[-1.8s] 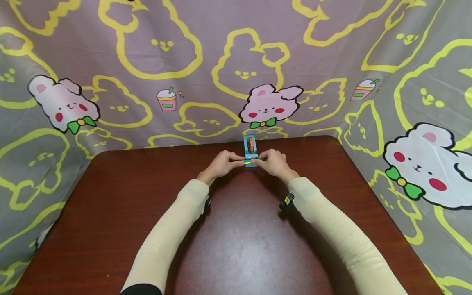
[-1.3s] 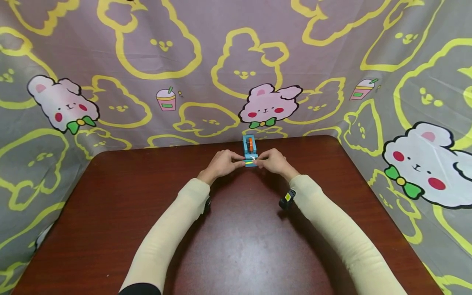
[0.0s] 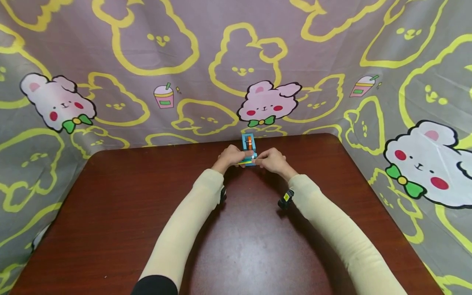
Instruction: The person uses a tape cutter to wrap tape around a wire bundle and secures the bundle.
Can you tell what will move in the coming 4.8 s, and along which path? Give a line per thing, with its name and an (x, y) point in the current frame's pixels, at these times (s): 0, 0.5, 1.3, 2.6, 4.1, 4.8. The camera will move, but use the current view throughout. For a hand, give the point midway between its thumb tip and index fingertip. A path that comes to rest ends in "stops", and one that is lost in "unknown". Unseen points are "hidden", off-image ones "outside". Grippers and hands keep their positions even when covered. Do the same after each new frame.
yellow, green and blue wire bundle: (249, 163) (248, 169) (247, 168) (246, 171) (245, 181) (244, 171)
left hand: (248, 158) (249, 158) (240, 166) (237, 174) (231, 180) (226, 175)
right hand: (254, 162) (253, 168) (253, 168) (250, 174) (254, 186) (261, 168)

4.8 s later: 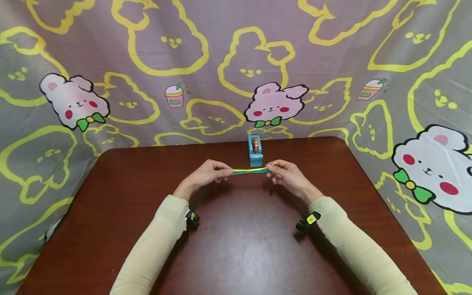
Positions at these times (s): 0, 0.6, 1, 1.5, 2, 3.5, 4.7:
left hand: (232, 174) (228, 172) (227, 169) (227, 168) (227, 167) (223, 170) (223, 173)

